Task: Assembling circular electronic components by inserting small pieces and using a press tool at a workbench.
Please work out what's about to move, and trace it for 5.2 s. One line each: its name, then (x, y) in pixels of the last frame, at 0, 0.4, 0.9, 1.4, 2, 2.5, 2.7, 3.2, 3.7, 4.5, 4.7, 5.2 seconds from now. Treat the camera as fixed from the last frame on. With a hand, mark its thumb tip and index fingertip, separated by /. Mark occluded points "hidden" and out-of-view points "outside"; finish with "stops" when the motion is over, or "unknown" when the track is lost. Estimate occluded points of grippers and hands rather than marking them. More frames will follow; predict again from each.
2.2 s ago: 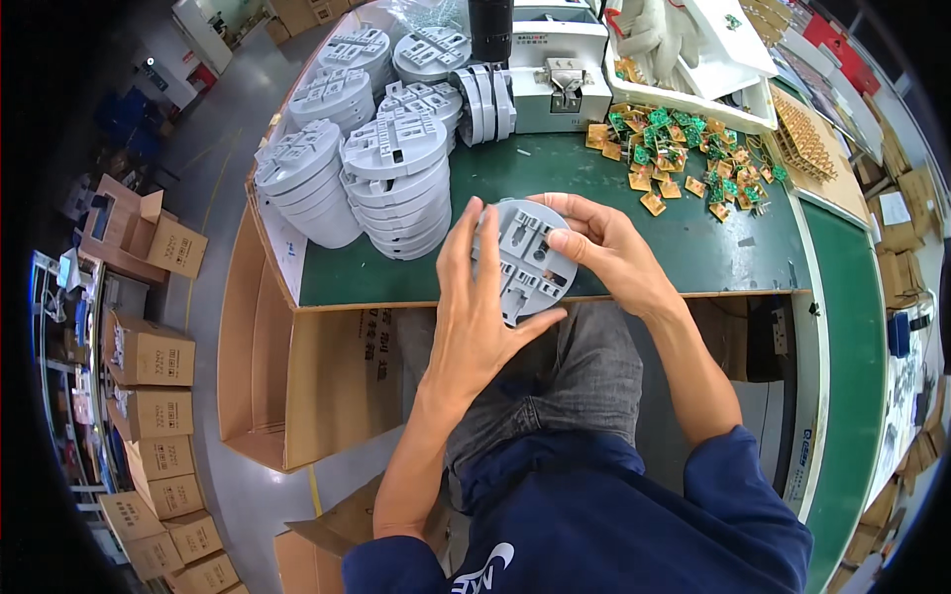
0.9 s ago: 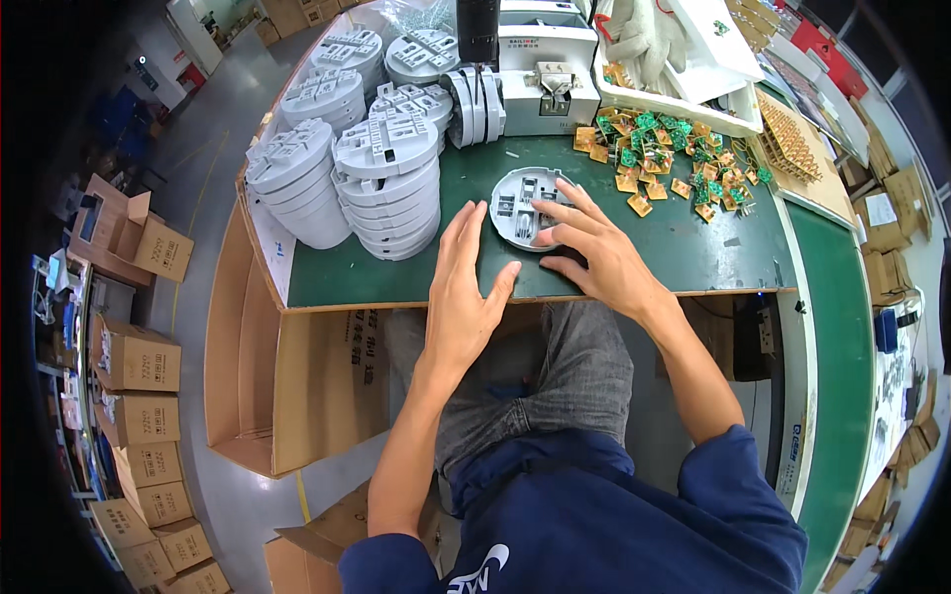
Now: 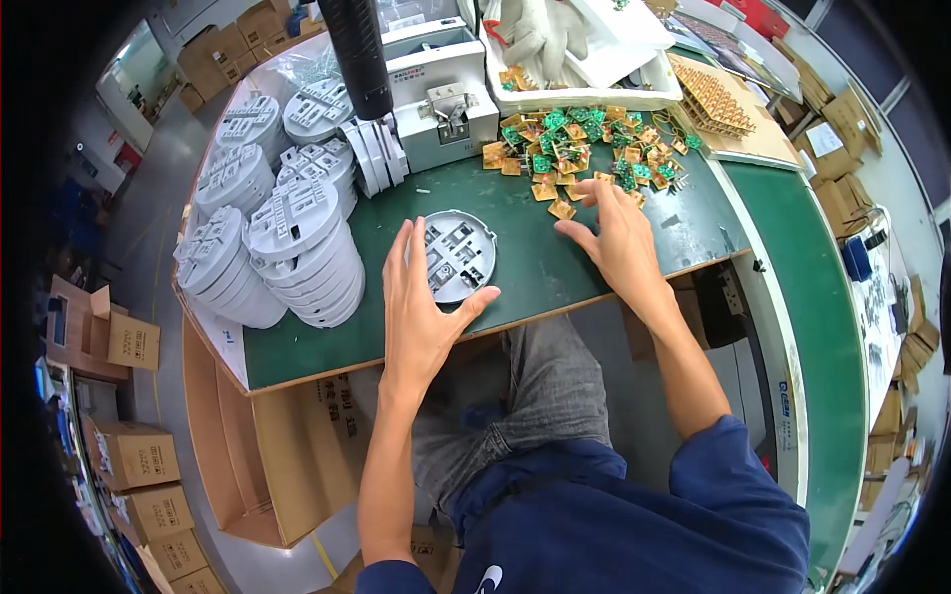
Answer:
small green and orange circuit board: (562, 209) (532, 220) (512, 254) (515, 259) (515, 257) (519, 255) (523, 251) (513, 260) (430, 229) stops
black electric screwdriver: (357, 52) (357, 52) (357, 52) (357, 52) (357, 52) (357, 52) (357, 52) (357, 52) (357, 52) (357, 52) (357, 52) (444, 28)
left hand: (479, 285)/(416, 224) (503, 271)/(480, 234) (498, 267)/(498, 241) (497, 274)/(498, 260) (499, 273)/(497, 256) (503, 276)/(501, 258) (500, 280)/(498, 259) (502, 285)/(495, 265) (497, 284)/(403, 226) (485, 298)/(425, 241) stops
right hand: (565, 225)/(576, 193) (543, 234)/(544, 191) (525, 269)/(515, 237) (526, 273)/(507, 244) (523, 270)/(505, 246) (527, 267)/(506, 244) (533, 261)/(506, 245) (527, 264)/(500, 249) (446, 226)/(434, 205) (444, 179)/(431, 148) (351, 6)/outside outside

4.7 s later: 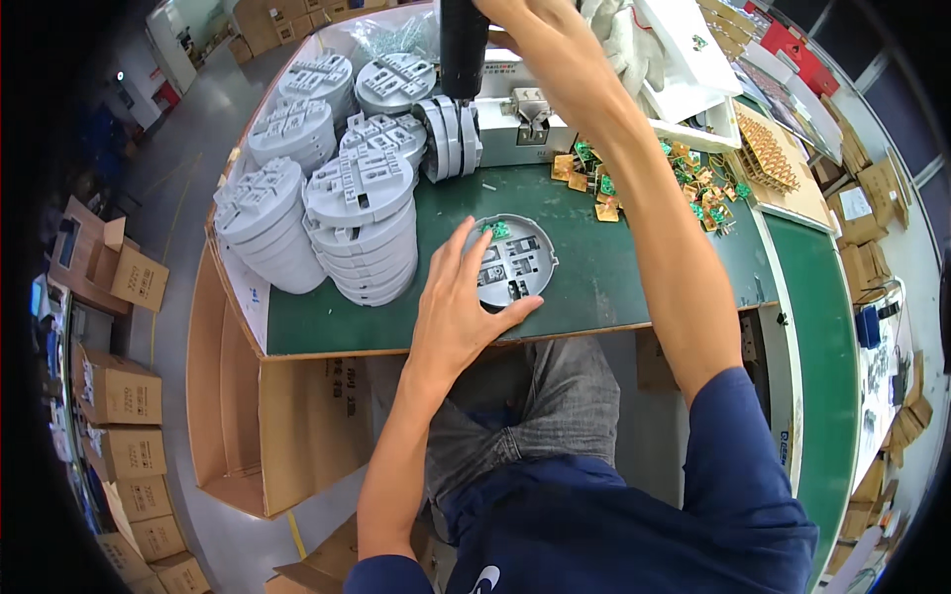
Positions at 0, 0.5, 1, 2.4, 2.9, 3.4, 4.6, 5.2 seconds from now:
round gray plastic housing: (358, 187) (358, 187) (358, 187) (358, 187) (358, 187) (358, 187) (358, 187) (358, 155)
black electric screwdriver: (462, 42) (557, 33) (556, 54) (516, 112) (497, 107) (499, 89) (509, 43) (456, 15)
right hand: outside outside (524, 6)/(528, 26) (466, 97)/(465, 85) (442, 115)/(438, 93) (448, 116)/(442, 79) (458, 42)/(467, 24) (504, 297)/(497, 248)

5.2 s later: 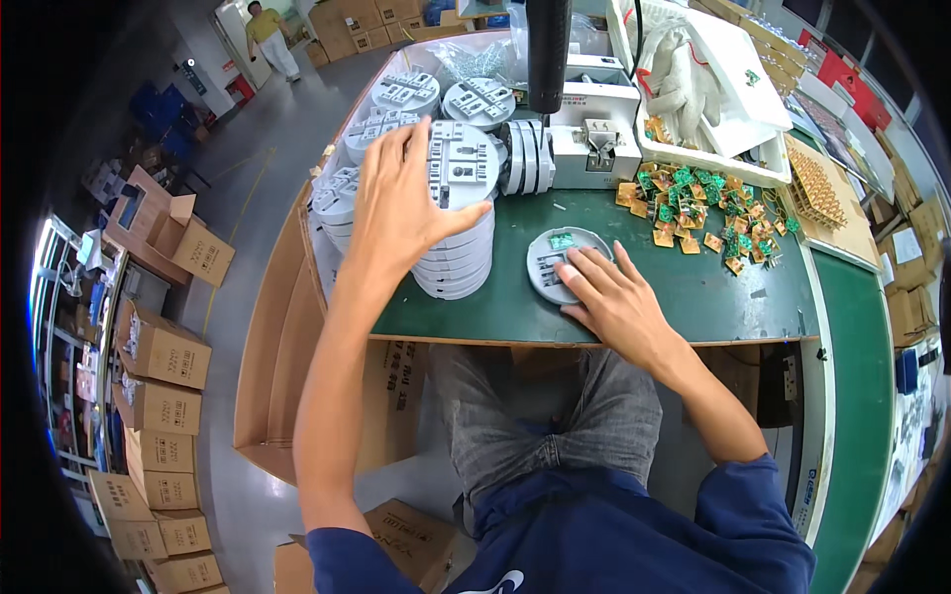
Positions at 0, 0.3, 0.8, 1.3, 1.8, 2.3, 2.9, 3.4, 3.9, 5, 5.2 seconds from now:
round gray plastic housing: (569, 266) (725, 221) (851, 351) (843, 421) stops
round gray plastic housing: (452, 165) (467, 211) (554, 279) (587, 307) (581, 298) (587, 301) (336, 473) outside hidden hidden hidden
round gray plastic housing: hidden hidden (447, 215) (447, 215) (447, 215) (447, 215) (447, 215) (447, 215) (447, 215) (460, 220) (523, 241)
left hand: (480, 211)/(424, 128) (500, 256)/(425, 151) (573, 326)/(529, 225) (591, 355)/(555, 247) (590, 353)/(554, 255) (591, 352)/(568, 262) (327, 483)/(306, 477) (347, 587)/(345, 592) (481, 242)/(432, 195) (502, 248)/(433, 189) (558, 278)/(505, 206)
right hand: (568, 307)/(566, 262) (749, 234)/(753, 215) (868, 362)/(880, 364) (611, 308)/(609, 258) (609, 287)/(593, 256) (611, 286)/(593, 255) (666, 218)/(666, 191) (671, 238)/(669, 217) (667, 245)/(665, 233) (649, 251)/(649, 240) (651, 257)/(641, 238)

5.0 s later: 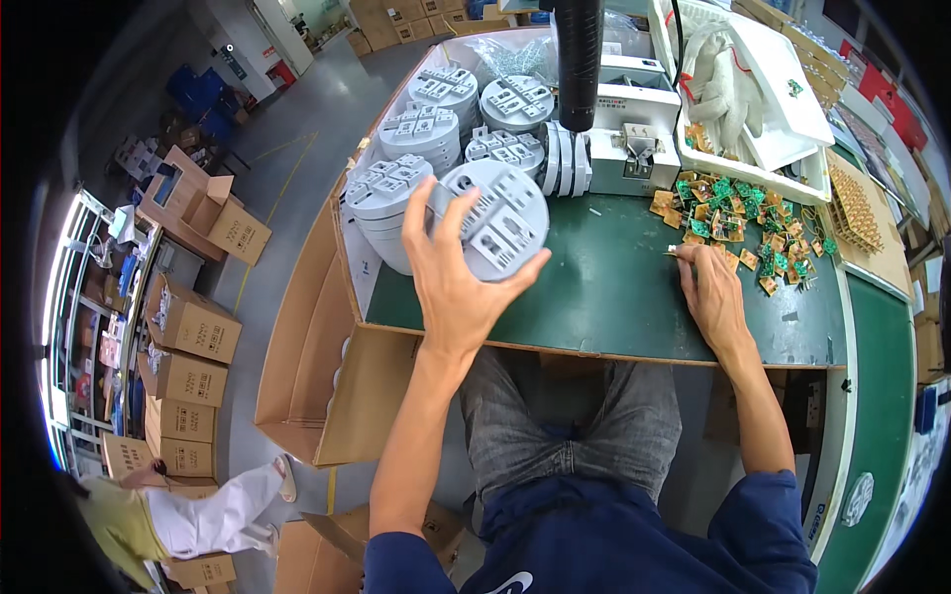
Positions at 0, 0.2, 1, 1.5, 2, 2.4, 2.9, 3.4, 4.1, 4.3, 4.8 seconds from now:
round gray plastic housing: (489, 220) (551, 246) (598, 290) (613, 281) (605, 276) (612, 282) (612, 282) (610, 275) stops
small green and orange circuit board: hidden hidden (680, 250) (701, 245) (685, 247) (662, 270) (661, 273) (630, 240) (611, 240) stops
black electric screwdriver: (578, 59) (578, 59) (578, 59) (578, 59) (578, 59) (578, 59) (578, 59) (578, 59) (578, 59) (578, 59) (594, 95)
left hand: (531, 250)/(461, 188) (586, 285)/(532, 210) (613, 318)/(599, 243) (610, 270)/(599, 268) (595, 271)/(560, 239) (640, 285)/(634, 256) (633, 296)/(631, 267) (630, 312)/(587, 246) (635, 306)/(592, 239) stops
right hand: (683, 261)/(683, 250) (684, 268)/(675, 248) (673, 265)/(673, 234) (685, 261)/(696, 225) (674, 269)/(675, 226) (655, 286)/(649, 246) (651, 294)/(642, 258) (642, 255)/(639, 225) (626, 247)/(616, 218) (626, 253)/(620, 227) (605, 79)/(610, 51)

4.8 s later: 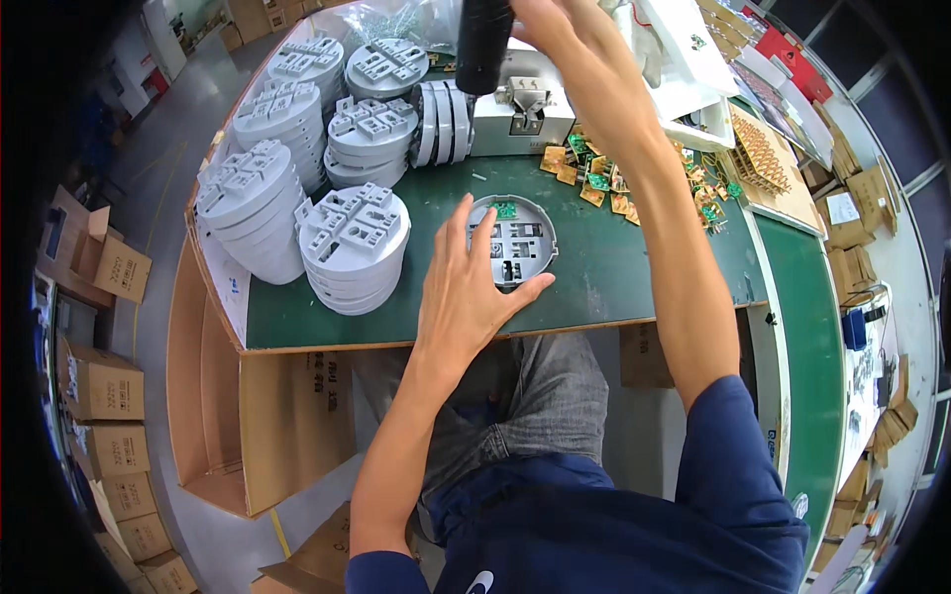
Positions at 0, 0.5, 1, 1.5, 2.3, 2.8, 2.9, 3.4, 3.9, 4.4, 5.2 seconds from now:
round gray plastic housing: (510, 242) (509, 242) (508, 241) (511, 240) (508, 240) (501, 240) (501, 240) (497, 237) (788, 241) (838, 396) (838, 396)
round gray plastic housing: (354, 227) (354, 227) (354, 227) (354, 227) (354, 227) (354, 227) (354, 227) (357, 222) (358, 231) (367, 220) (424, 236)
black electric screwdriver: (484, 42) (555, 26) (557, 71) (545, 86) (517, 87) (514, 37) (501, 28) (473, 22) stops
right hand: (501, 21)/outside outside (513, 19)/(516, 22) (500, 64)/(499, 44) (468, 89)/(473, 63) (467, 35)/(477, 11) (459, 35)/(472, 10) (503, 270)/(501, 210) (803, 241)/(800, 231) (826, 290)/(838, 278) (637, 219)/(651, 200)

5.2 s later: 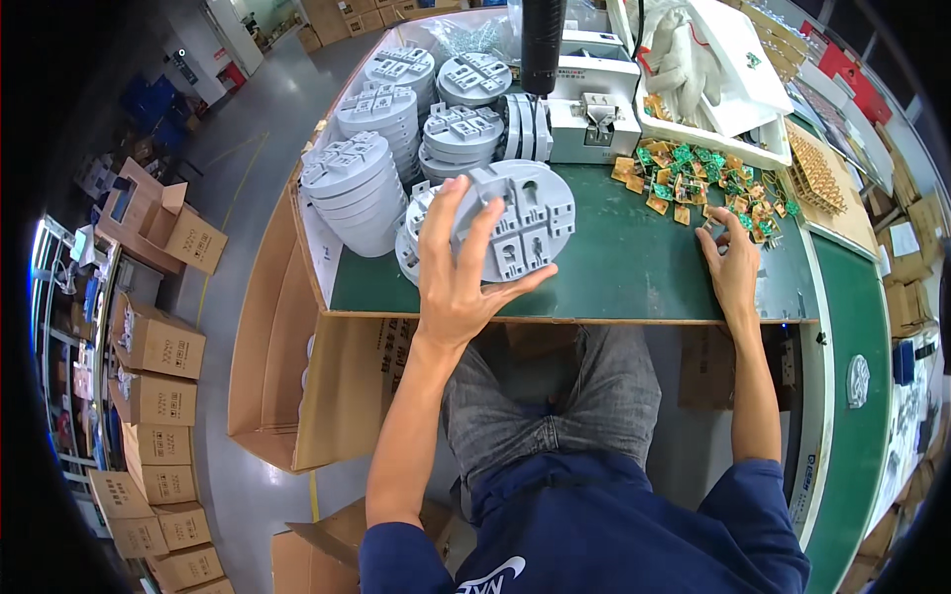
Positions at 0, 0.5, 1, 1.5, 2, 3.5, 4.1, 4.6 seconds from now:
round gray plastic housing: (510, 221) (545, 246) (561, 271) (576, 249) (583, 216) (572, 235) (597, 246) (595, 246)
small green and orange circuit board: hidden (679, 226) (667, 230) (668, 223) (643, 203) (629, 219) (598, 206) (591, 213)
left hand: (542, 259)/(493, 197) (558, 286)/(550, 233) (569, 304)/(556, 268) (580, 276)/(549, 223) (573, 205)/(578, 238) (612, 264)/(543, 199) (608, 280)/(556, 200) (620, 284)/(564, 211)
right hand: (699, 232)/(712, 215) (674, 235)/(679, 214) (665, 243)/(671, 219) (668, 234)/(671, 213) (652, 214)/(649, 191) (634, 231)/(627, 214) (607, 220)/(603, 198) (604, 223)/(601, 202)

